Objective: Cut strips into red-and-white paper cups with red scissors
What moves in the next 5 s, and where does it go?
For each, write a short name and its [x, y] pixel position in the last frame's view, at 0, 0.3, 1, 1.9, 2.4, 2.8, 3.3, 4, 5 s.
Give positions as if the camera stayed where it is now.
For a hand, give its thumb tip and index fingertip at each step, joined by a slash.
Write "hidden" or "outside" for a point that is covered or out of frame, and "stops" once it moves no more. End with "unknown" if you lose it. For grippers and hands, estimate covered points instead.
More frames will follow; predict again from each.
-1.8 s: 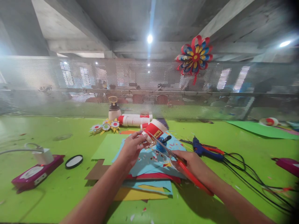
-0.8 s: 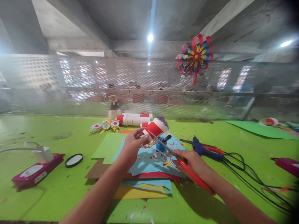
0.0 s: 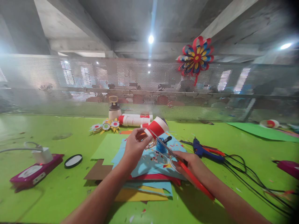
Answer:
left hand: [154, 137]/[147, 131] [149, 132]/[150, 132] [151, 134]/[147, 131] [151, 133]/[148, 134] [151, 134]/[149, 134] [151, 133]/[147, 133] [152, 134]/[148, 131] [151, 133]/[148, 131] [152, 136]/[147, 131]
right hand: [175, 164]/[166, 158] [175, 164]/[164, 158] [175, 165]/[165, 157] [170, 162]/[165, 158] [169, 162]/[165, 160] [168, 160]/[163, 157] [170, 161]/[165, 161] [172, 164]/[166, 162] [172, 163]/[167, 163]

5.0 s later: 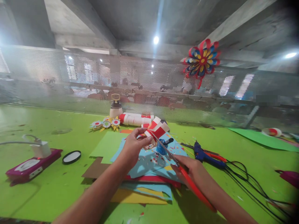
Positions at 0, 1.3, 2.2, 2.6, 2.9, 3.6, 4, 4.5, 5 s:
red-handled scissors: [180, 168] [180, 171] [176, 177] [182, 176] [209, 166] [198, 170] [198, 162] [211, 184] [211, 184]
red-and-white paper cup, base section: [150, 135] [147, 144] [126, 147] [129, 150] [137, 160] [137, 136] [143, 149] [150, 157] [153, 155]
red-and-white paper cup, upper ring section: [159, 128] [155, 136] [143, 156] [143, 156] [152, 154] [145, 136] [158, 137] [163, 142] [165, 141]
left hand: [155, 137]/[149, 131] [152, 143]/[152, 141] [136, 144]/[140, 145] [135, 148]/[142, 143] [142, 159]/[150, 155] [142, 142]/[142, 143] [147, 143]/[153, 146] [150, 144]/[157, 154] [156, 146]/[163, 147]
right hand: [173, 166]/[167, 166] [175, 169]/[169, 167] [174, 175]/[167, 170] [181, 173]/[169, 168] [198, 163]/[192, 153] [200, 170]/[197, 161] [191, 151]/[184, 141] [169, 163]/[171, 129] [171, 153]/[170, 130]

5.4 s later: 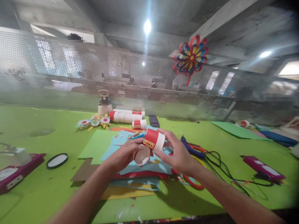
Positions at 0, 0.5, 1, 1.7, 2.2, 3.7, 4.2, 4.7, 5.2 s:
red-handled scissors: [191, 178] [191, 178] [191, 178] [191, 178] [191, 178] [181, 160] [195, 163] [180, 168] [169, 152]
red-and-white paper cup, base section: [142, 155] [146, 156] [135, 137] [137, 139] [138, 140] [135, 135] [135, 133] [132, 131] [139, 133]
red-and-white paper cup, upper ring section: [154, 140] [159, 144] [167, 115] hidden hidden [157, 120] stops
left hand: [144, 148]/[152, 146] [149, 159]/[156, 154] [139, 134]/[137, 122] [141, 138]/[142, 124] [142, 139]/[144, 129] [134, 131]/[139, 128] [132, 129]/[138, 129] [123, 128]/[132, 122] [133, 135]/[135, 124]
right hand: [156, 152]/[156, 131] [160, 154]/[155, 134] [165, 120]/[168, 111] unknown

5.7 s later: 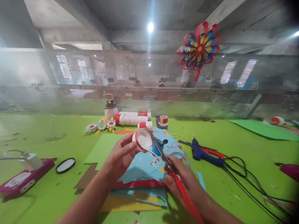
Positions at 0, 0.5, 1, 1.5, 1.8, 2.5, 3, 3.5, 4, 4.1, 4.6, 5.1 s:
red-and-white paper cup, base section: [143, 140] [145, 140] [144, 138] [146, 139] [148, 143] [148, 142] [145, 140] [142, 137] [143, 138] [141, 138] [140, 136] [145, 140]
left hand: [138, 143]/[144, 132] [141, 150]/[142, 131] [139, 139]/[144, 132] [141, 143]/[142, 130] [149, 152]/[146, 132] [151, 153]/[146, 134] [145, 142]/[145, 129] [138, 137]/[141, 132] [139, 135]/[144, 128] [139, 135]/[143, 128] [135, 134]/[142, 129] [146, 148]/[144, 132]
right hand: [163, 173]/[161, 160] [165, 174]/[162, 158] [167, 167]/[162, 162] [168, 166]/[162, 163] [168, 166]/[162, 161] [168, 168]/[163, 162] [165, 166]/[162, 161] [163, 168]/[161, 163] [162, 168]/[160, 163] [163, 168]/[160, 163] [164, 167]/[161, 161] [165, 166]/[161, 156]

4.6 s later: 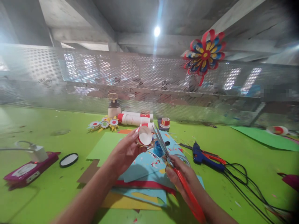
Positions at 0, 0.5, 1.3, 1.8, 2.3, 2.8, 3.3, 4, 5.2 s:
red-handled scissors: [173, 167] [174, 167] [174, 167] [175, 167] [175, 169] [174, 171] [172, 174] [169, 175] [172, 174]
red-and-white paper cup, base section: [144, 136] [149, 140] [149, 139] [147, 137] [149, 138] [153, 141] [149, 139] [144, 136] [143, 135]
left hand: [139, 133]/[146, 129] [150, 147]/[148, 132] [147, 141]/[147, 132] [143, 134]/[147, 128] [145, 138]/[145, 130] [153, 150]/[150, 132] [149, 141]/[151, 133] [142, 133]/[147, 134] [143, 135]/[145, 132]

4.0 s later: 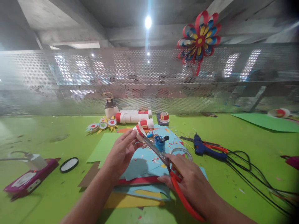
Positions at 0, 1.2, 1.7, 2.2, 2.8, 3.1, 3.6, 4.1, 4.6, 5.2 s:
left hand: [138, 131]/[143, 131] [139, 133]/[142, 129] [139, 133]/[137, 124] [140, 133]/[139, 125] [140, 133]/[143, 128] [140, 133]/[143, 129] [140, 133]/[144, 129] [142, 134]/[143, 127] [143, 134]/[142, 130] [139, 132]/[138, 129]
right hand: [161, 174]/[164, 158] [164, 172]/[165, 159] [165, 169]/[163, 160] [166, 170]/[162, 160] [166, 172]/[165, 154] stops

